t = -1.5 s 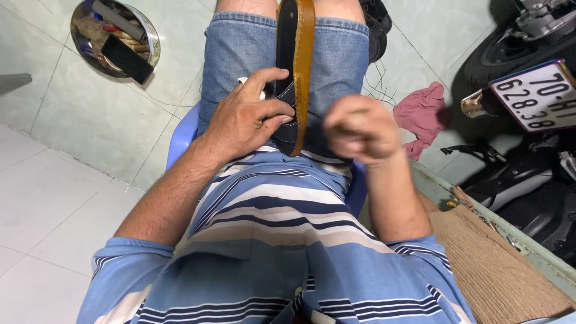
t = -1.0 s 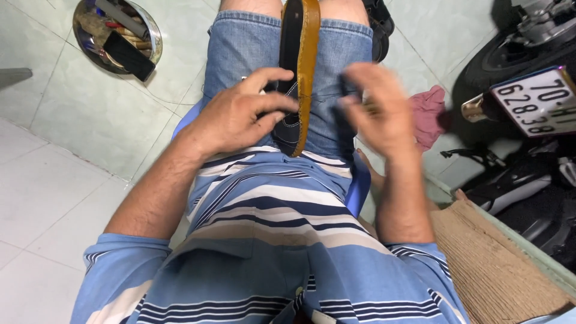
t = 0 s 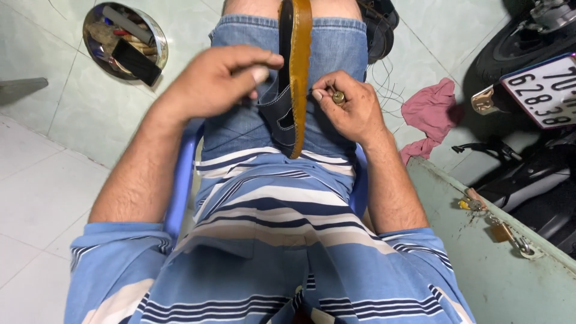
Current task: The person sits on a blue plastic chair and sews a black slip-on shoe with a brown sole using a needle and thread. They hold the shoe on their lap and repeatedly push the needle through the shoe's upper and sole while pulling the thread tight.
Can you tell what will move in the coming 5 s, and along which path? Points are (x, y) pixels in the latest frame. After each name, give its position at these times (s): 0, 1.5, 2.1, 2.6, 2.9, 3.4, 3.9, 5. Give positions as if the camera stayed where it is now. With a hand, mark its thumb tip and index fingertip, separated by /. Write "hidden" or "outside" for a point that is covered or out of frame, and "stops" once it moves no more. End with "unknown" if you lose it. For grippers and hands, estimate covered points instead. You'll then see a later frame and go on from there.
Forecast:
sewing awl with brass handle: (338, 97) (309, 100) (297, 97) (304, 97) (307, 98) (349, 86) (366, 106) (461, 99)
thin black thread: (307, 92) (281, 97) (276, 97) (271, 97) (292, 87) (324, 86) (331, 98) (338, 98)
left hand: (266, 74)/(282, 58) (283, 110)/(276, 99) (295, 113)/(295, 101) (246, 108)/(248, 106) (281, 83)/(290, 79) (276, 93)/(310, 83) (318, 104)/(318, 98) (275, 110)/(300, 84)
right hand: (317, 92)/(317, 89) (316, 102)/(298, 95) (305, 100)/(302, 94) (307, 105)/(303, 90) (306, 110)/(303, 93) (366, 103)/(345, 80) (339, 114)/(347, 65) (447, 87)/(461, 65)

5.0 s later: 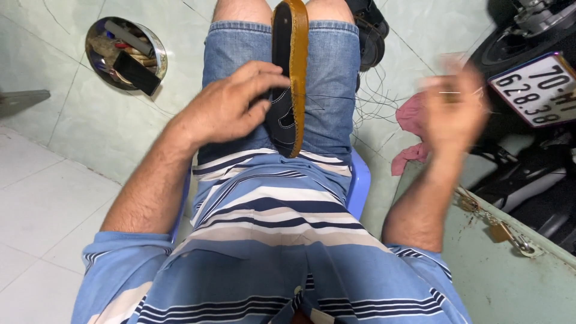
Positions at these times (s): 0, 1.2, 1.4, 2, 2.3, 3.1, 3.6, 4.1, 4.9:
sewing awl with brass handle: (445, 92) (329, 110) (345, 110) (304, 92) (300, 94) (302, 94) (304, 94) (311, 95) (339, 100)
thin black thread: (328, 97) (266, 85) (222, 94) hidden hidden (273, 92) (284, 88) (293, 90) (307, 93)
left hand: (266, 106)/(289, 80) (240, 78)/(253, 65) (132, 44)/(123, 62) (277, 106)/(271, 95) (294, 108)/(296, 99) (261, 104)/(264, 102) (274, 94)/(285, 89) (269, 90)/(305, 78) (293, 99)/(292, 93)
right hand: (432, 82)/(444, 59) (307, 115)/(307, 110) (335, 126)/(330, 98) (309, 94)/(292, 86) (316, 101)/(295, 86) (302, 98)/(298, 91) (303, 97)/(299, 87) (318, 108)/(304, 86) (312, 96)/(318, 102)

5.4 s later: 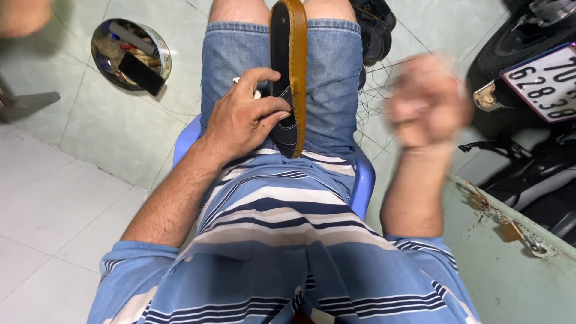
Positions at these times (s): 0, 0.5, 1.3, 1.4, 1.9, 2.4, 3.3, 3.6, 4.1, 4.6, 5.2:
sewing awl with brass handle: (414, 97) (341, 104) (336, 95) (335, 93) (345, 66) (303, 94) (296, 90) (297, 91) (299, 91) (343, 89) (332, 92)
thin black thread: (333, 83) (315, 92) (302, 92) (300, 90) (241, 85) (250, 87) (266, 90) (281, 88) (300, 84) (318, 81) (303, 87)
left hand: (285, 112)/(287, 107) (263, 100)/(276, 75) (262, 96)/(273, 71) (265, 96)/(276, 76) (178, 57)/(190, 60) (275, 110)/(274, 86) (241, 97)/(244, 94) (265, 99)/(271, 97) (267, 94)/(300, 69) (307, 106)/(311, 81) (292, 109)/(294, 105)
right hand: (418, 85)/(420, 88) (329, 99)/(330, 79) (307, 97)/(308, 86) (307, 93)/(308, 89) (337, 81)/(333, 50) (308, 97)/(293, 88) (301, 95)/(299, 90) (299, 97)/(296, 83) (299, 99)/(296, 85) (354, 99)/(330, 76) (313, 91)/(317, 87)

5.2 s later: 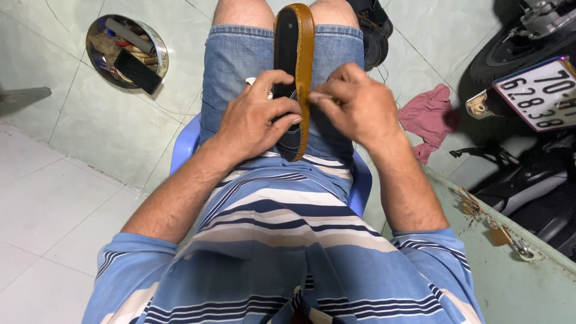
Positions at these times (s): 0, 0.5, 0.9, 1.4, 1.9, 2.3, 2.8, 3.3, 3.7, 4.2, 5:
black slip-on shoe with brown sole: (293, 81) (291, 83) (292, 83) (291, 83) (287, 83) (288, 85) (289, 80) (287, 81) (281, 76) (285, 78) (295, 81)
sewing awl with brass handle: (335, 101) (560, 95) (329, 102) (335, 92) (334, 96) (360, 99) (310, 98) stops
thin black thread: (306, 95) (340, 93) (306, 97) (302, 88) (299, 91) (242, 98) (249, 96) (257, 95) (264, 93) (281, 92) (290, 91)
left hand: (296, 117)/(297, 112) (291, 119)/(292, 115) (266, 101)/(276, 85) (269, 87)/(283, 65) (262, 93)/(277, 82) (184, 55)/(179, 47) (284, 111)/(281, 93) (288, 109)/(289, 101) (298, 112)/(302, 100) (288, 109)/(295, 96) (281, 90)/(280, 73)
right hand: (316, 99)/(320, 95) outside (317, 102)/(320, 95) (311, 90)/(311, 87) (310, 101)/(309, 94) (352, 115)/(344, 92) (316, 100)/(301, 93) (320, 105)/(300, 91) (317, 99)/(302, 91) (309, 101)/(306, 94) (312, 102)/(306, 89)

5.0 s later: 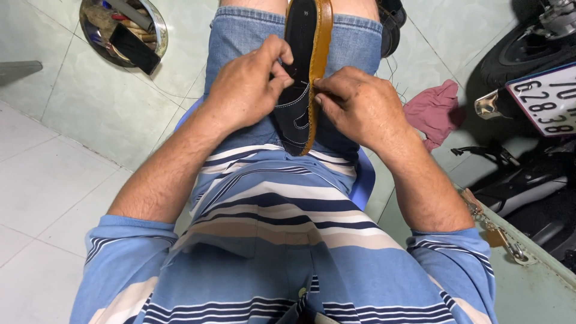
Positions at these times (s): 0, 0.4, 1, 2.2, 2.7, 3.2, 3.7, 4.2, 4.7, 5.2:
sewing awl with brass handle: (322, 93) (323, 90) (359, 86) (348, 97) (352, 102) (355, 106) (360, 81) (352, 80) (360, 89) (329, 91)
thin black thread: (300, 85) (313, 81) (332, 76) (314, 88) (329, 91) (326, 94) (323, 78) (319, 74) hidden hidden
left hand: (290, 83)/(291, 65) (284, 92)/(319, 53) (290, 85)/(324, 70) (304, 96)/(306, 89) (297, 108)/(300, 103) (278, 95)/(289, 74) (244, 52)/(265, 60) (278, 80)/(297, 69) (282, 96)/(291, 95) (239, 73)/(239, 58)
right hand: (322, 97)/(317, 83) (321, 95)/(316, 80) (364, 104)/(339, 75) (317, 95)/(320, 106) (398, 85)/(396, 87) (347, 92)/(346, 75) (333, 80)/(332, 75) (327, 78)/(323, 73) (331, 96)/(328, 79) (341, 98)/(318, 81)

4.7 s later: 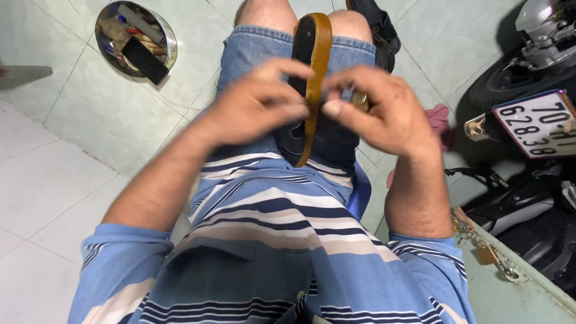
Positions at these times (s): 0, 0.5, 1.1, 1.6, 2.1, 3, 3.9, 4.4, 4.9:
sewing awl with brass handle: (359, 100) (330, 102) (327, 101) (335, 102) (324, 102) (325, 99) (344, 97) (326, 100) (464, 88)
thin black thread: hidden hidden (302, 99) (298, 100) (295, 100) hidden (298, 96) (297, 93) (341, 88)
left hand: (287, 104)/(296, 104) (249, 83)/(249, 69) (305, 105)/(302, 101) (311, 107)/(312, 102) (282, 105)/(282, 106) (300, 98)/(320, 81) (284, 105)/(297, 86) (296, 87)/(303, 69) (274, 97)/(283, 95)
right hand: (333, 105)/(330, 90) (340, 109)/(320, 93) (341, 104)/(317, 89) (331, 104)/(320, 95) (325, 105)/(316, 95) (328, 106)/(320, 90) (319, 103)/(322, 105) (302, 103)/(305, 95) (461, 72)/(465, 59)

